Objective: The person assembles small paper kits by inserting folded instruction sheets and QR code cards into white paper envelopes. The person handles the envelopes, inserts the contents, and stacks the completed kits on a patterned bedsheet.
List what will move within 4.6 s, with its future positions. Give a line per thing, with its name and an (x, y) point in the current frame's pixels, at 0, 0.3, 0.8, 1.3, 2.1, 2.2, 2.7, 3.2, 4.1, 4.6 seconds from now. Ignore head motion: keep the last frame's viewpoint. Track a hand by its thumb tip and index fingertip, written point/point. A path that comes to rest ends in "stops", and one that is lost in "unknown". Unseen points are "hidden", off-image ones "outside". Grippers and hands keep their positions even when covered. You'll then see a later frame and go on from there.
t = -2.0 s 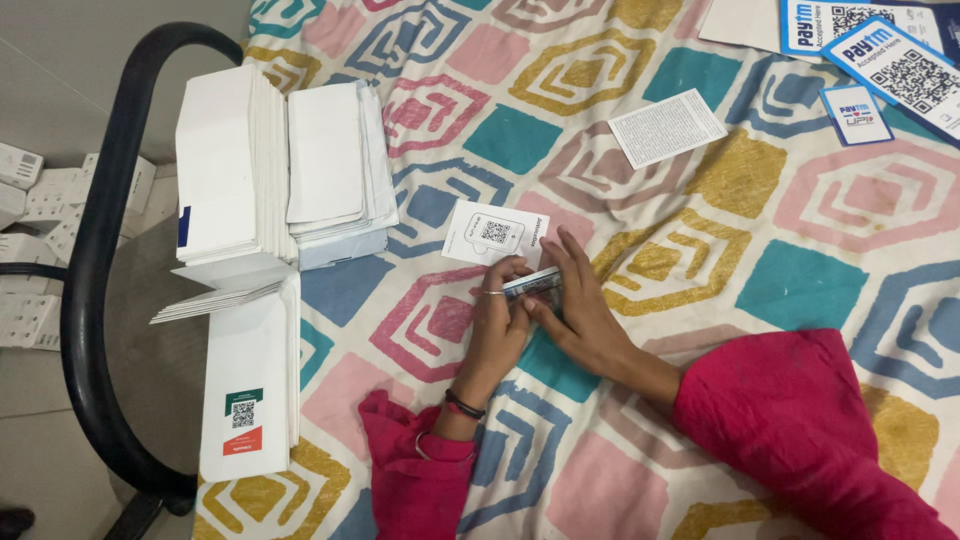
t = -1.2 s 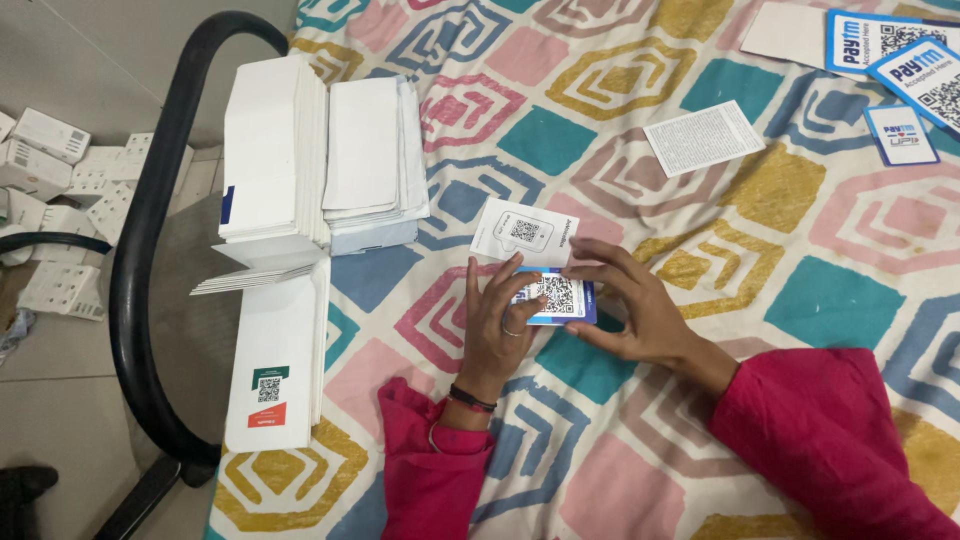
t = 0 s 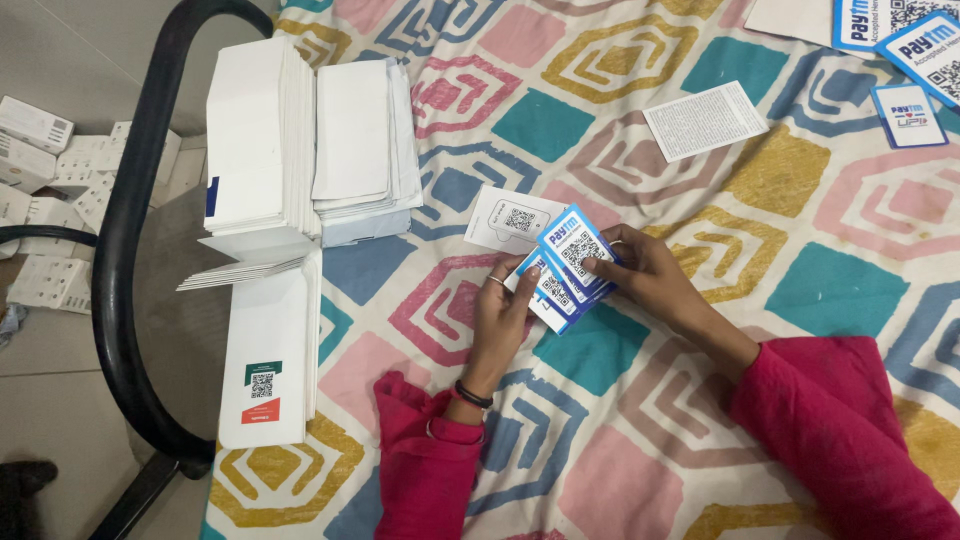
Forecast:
stack of small blue Paytm cards: (566, 268) (571, 256) (552, 272) (561, 270) (523, 274) (499, 273) (363, 268) (348, 281) stops
white leaflet with QR code: (514, 220) (514, 220) (514, 220) (514, 220) (514, 220) (514, 220) (514, 220) (514, 220) (527, 224) (583, 238)
left hand: (541, 275)/(538, 262) (528, 273)/(534, 251) (515, 266)/(525, 250) (554, 286)/(547, 260) (527, 267)/(505, 245) (501, 258)/(474, 229) (397, 310)/(371, 276) (351, 321)/(352, 281) (462, 280)/(454, 246) (548, 259)/(521, 202)
right hand: (588, 264)/(589, 250) (602, 246)/(602, 235) (578, 269)/(575, 249) (550, 316)/(570, 252) (543, 290)/(544, 240) (524, 279)/(522, 234) (378, 269)/(382, 235) (373, 274)/(369, 242) (536, 259)/(535, 195) (591, 234)/(569, 176)

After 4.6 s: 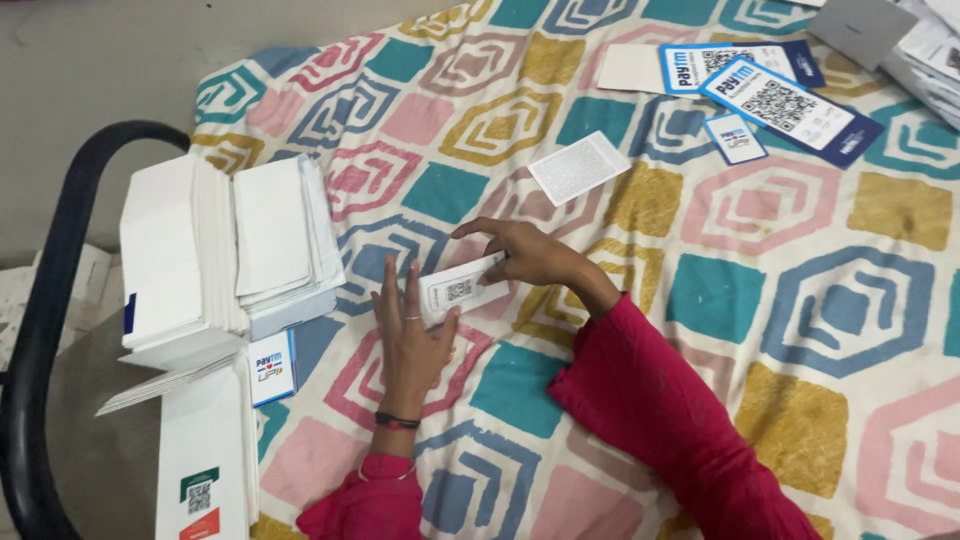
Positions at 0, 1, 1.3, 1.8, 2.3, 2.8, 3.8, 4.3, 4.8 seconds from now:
white leaflet with QR code: (463, 288) (439, 261) (432, 257) (435, 271) (455, 284) (459, 300) (467, 291) stops
white instruction sheet with dense text: (579, 168) (579, 168) (579, 168) (564, 166) (551, 191) (488, 256) (460, 261) (450, 260) (446, 264)
left hand: (452, 310)/(415, 265) (463, 327)/(399, 271) (441, 314)/(442, 274) (441, 321)/(437, 289) (473, 339)/(448, 293) (467, 329)/(448, 292) (470, 320)/(434, 281) (458, 319)/(444, 288) (451, 318)/(433, 294)
right hand: (486, 281)/(456, 234) (477, 256)/(472, 259) (476, 257)/(470, 262) (532, 199)/(553, 168) (544, 203)/(565, 188) (502, 278)/(505, 219) (482, 258)/(495, 241) (473, 265)/(483, 243) (473, 274)/(473, 238)

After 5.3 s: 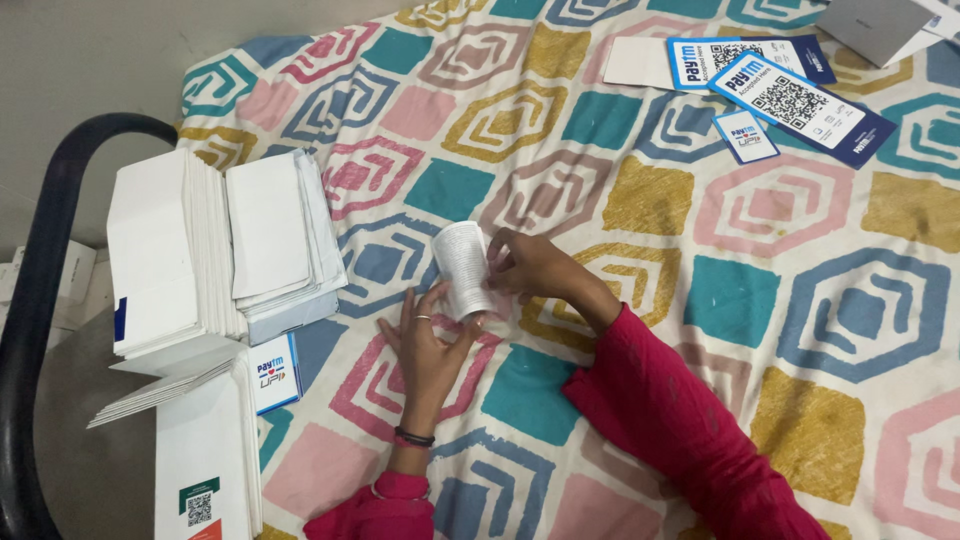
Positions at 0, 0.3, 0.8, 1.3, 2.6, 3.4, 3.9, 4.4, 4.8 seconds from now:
white instruction sheet with dense text: (463, 270) (457, 271) (446, 283) (453, 268) (438, 272) (432, 263) (448, 253) (438, 259) (363, 350)
left hand: (484, 324)/(450, 287) (462, 310)/(447, 290) (441, 305)/(418, 290) (423, 302)/(422, 298) (410, 299)/(392, 272) (425, 289)/(401, 265) (478, 303)/(471, 270) (449, 300)/(447, 287) (368, 378)/(363, 372)
right hand: (491, 284)/(494, 257) (487, 279)/(493, 259) (475, 271)/(466, 262) (475, 269)/(464, 254) (462, 259)/(452, 245) (460, 278)/(462, 268) (467, 272)/(464, 251) (466, 264)/(461, 243) (474, 256)/(464, 241)

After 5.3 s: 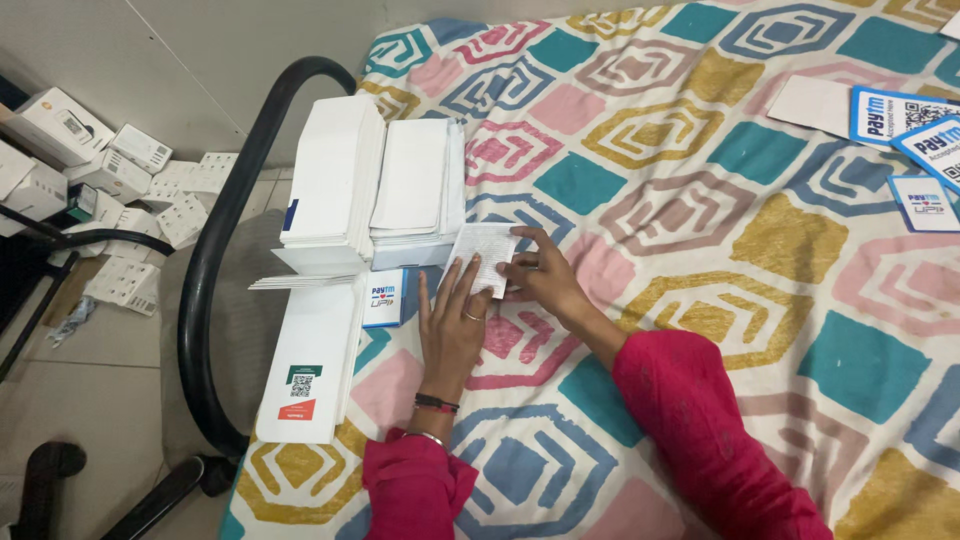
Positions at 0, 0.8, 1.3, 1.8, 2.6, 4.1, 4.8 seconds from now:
stack of small blue Paytm cards: (384, 297) (384, 297) (389, 292) (393, 287) (378, 294) (431, 261) (553, 225)
white instruction sheet with dense text: (483, 258) (400, 198) stops
left hand: (486, 297)/(487, 289) (434, 264)/(393, 237) (429, 267)/(400, 235) (408, 295)/(372, 268) (391, 322)/(385, 288) (463, 311)/(443, 285) (562, 239)/(537, 198)
right hand: (501, 266)/(509, 234) (413, 208)/(429, 174) (419, 219)/(436, 179) (436, 221)/(438, 196) (410, 271)/(411, 256) (447, 268)/(444, 249) (564, 230)/(568, 211)

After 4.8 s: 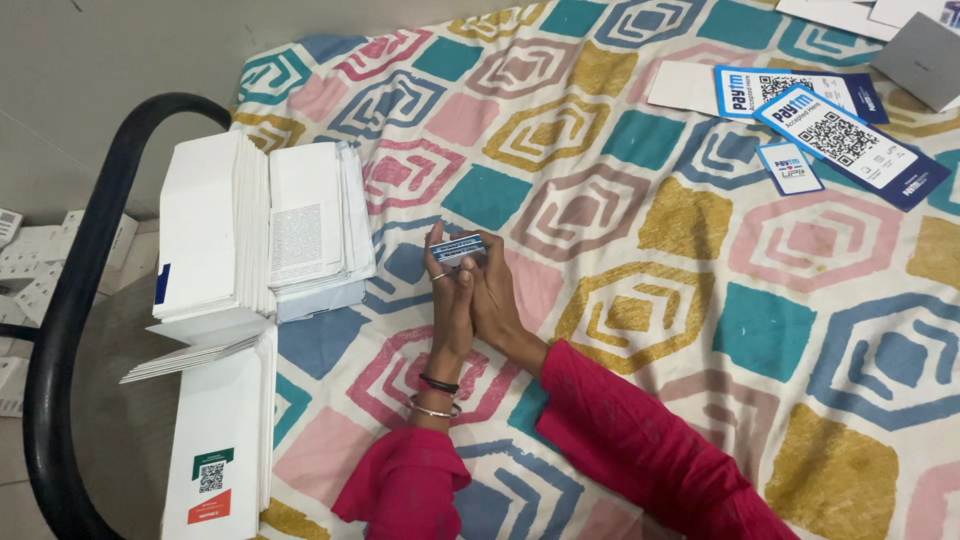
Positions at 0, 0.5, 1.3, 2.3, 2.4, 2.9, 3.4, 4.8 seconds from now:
stack of small blue Paytm cards: (458, 249) (469, 265) (448, 265) (310, 337) (313, 332) (307, 341) (289, 367) (285, 354)
left hand: (465, 266)/(437, 224) (447, 274)/(423, 229) (428, 269)/(439, 252) (328, 329)/(286, 312) (328, 329)/(291, 314) (329, 335)/(285, 321) (351, 311)/(262, 318) (330, 343)/(317, 314)
right hand: (467, 254)/(469, 233) (451, 264)/(476, 222) (444, 275)/(453, 237) (408, 335)/(395, 319) stops

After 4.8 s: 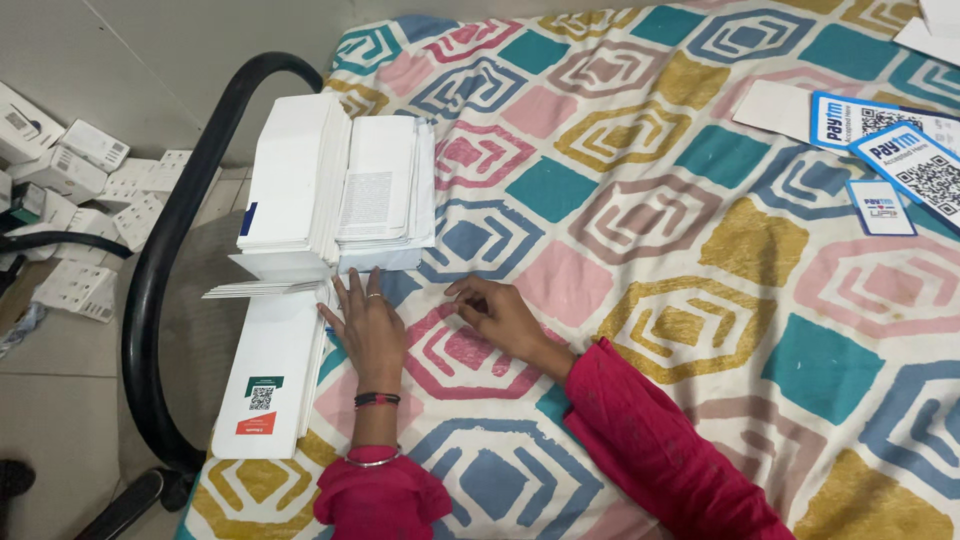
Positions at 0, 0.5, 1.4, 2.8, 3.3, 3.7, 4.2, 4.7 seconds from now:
white instruction sheet with dense text: (367, 201) (364, 197) hidden (538, 229) (542, 221) stops
bundle of white envelopes: (378, 177) (376, 171) (370, 149) (535, 188) (558, 174) (574, 173) (570, 174) (566, 171)
loose pile of white and pale blue envelopes: (389, 247) (389, 247) (389, 247) (389, 247) (389, 247) (393, 184) stops
left hand: (382, 301)/(376, 272) (394, 242)/(375, 220) (354, 210)/(368, 186) (530, 225)/(475, 190) (499, 216)/(476, 174) (430, 209)/(426, 180) (411, 197)/(401, 184) (417, 184)/(401, 167)
right hand: (460, 308)/(451, 293) (457, 306)/(447, 292) (456, 299)/(446, 287) (537, 216)/(568, 179) (559, 204)/(582, 179) (569, 200)/(589, 182) (564, 199)/(583, 181) (562, 199)/(576, 184)

